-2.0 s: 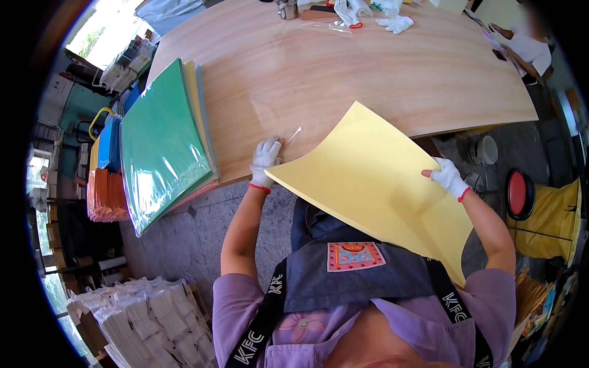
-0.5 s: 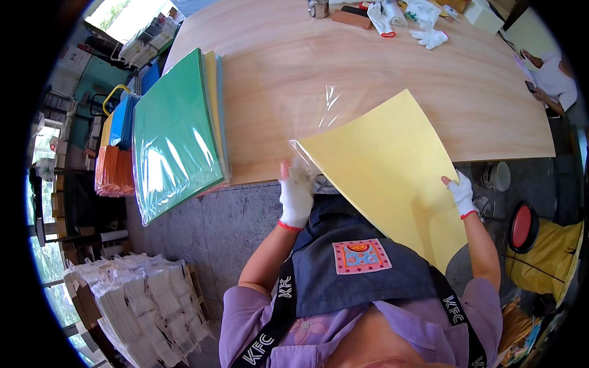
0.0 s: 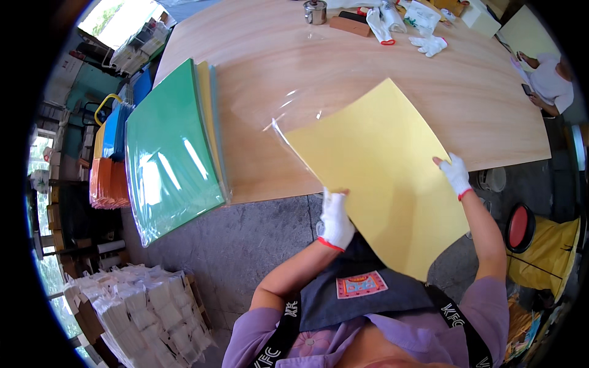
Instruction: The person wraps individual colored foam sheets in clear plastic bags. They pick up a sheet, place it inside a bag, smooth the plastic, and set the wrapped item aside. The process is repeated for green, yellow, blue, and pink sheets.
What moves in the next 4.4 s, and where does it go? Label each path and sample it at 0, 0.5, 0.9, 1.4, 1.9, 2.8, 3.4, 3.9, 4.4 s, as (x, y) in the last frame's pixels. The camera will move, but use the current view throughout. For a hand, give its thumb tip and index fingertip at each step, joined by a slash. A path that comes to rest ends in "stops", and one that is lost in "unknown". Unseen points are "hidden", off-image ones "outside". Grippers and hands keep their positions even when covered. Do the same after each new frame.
yellow foam sheets: (387, 170) (337, 175) (333, 174) (343, 174) (339, 164) (318, 115) (320, 127) stops
clear plastic bag: (350, 138) (330, 149) (328, 152) (336, 158) (335, 150) (318, 121) (318, 134) stops
left hand: (345, 191)/(341, 176) (270, 168)/(275, 166) (269, 177)/(272, 176) (287, 208)/(294, 202) (282, 208)/(287, 207) (274, 231)/(277, 227) (276, 236)/(279, 236) (280, 229)/(284, 231) (279, 230)/(284, 231)
right hand: (435, 159)/(439, 158) (393, 141)/(397, 140) (376, 102)/(377, 100) (403, 139)/(399, 135) (404, 142)/(398, 140) (410, 175)/(409, 182) (394, 190)/(402, 185) (305, 220)/(302, 211) (292, 240)/(292, 236)

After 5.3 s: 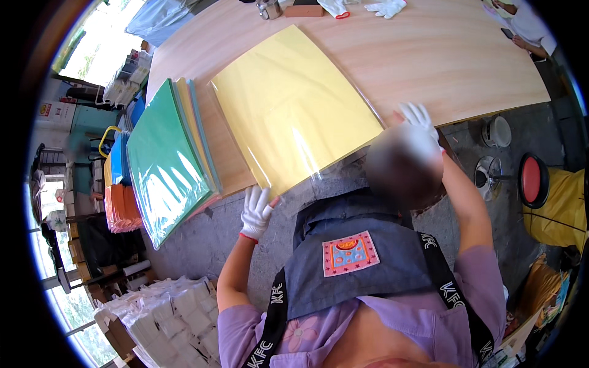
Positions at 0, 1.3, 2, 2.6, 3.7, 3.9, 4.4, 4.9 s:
yellow foam sheets: (293, 110) (287, 111) (285, 107) (269, 109) (158, 172) (152, 175) (149, 171) (144, 176)
clear plastic bag: (294, 114) (288, 110) (285, 107) (269, 110) (159, 173) (153, 175) (150, 172) (143, 177)
left hand: (272, 207)/(275, 197) (259, 191)/(262, 189) (261, 180)/(252, 178) (213, 145)/(218, 136) (158, 235)/(151, 229) (173, 243)/(153, 224) (162, 234)/(143, 212) (157, 216)/(149, 204)
right hand: (398, 141)/(397, 113) (376, 114)/(381, 111) (355, 125)/(366, 106) (347, 122)/(343, 129) (202, 165)/(206, 138) (222, 200)/(194, 164) (209, 195)/(183, 166) (186, 220)/(167, 203)

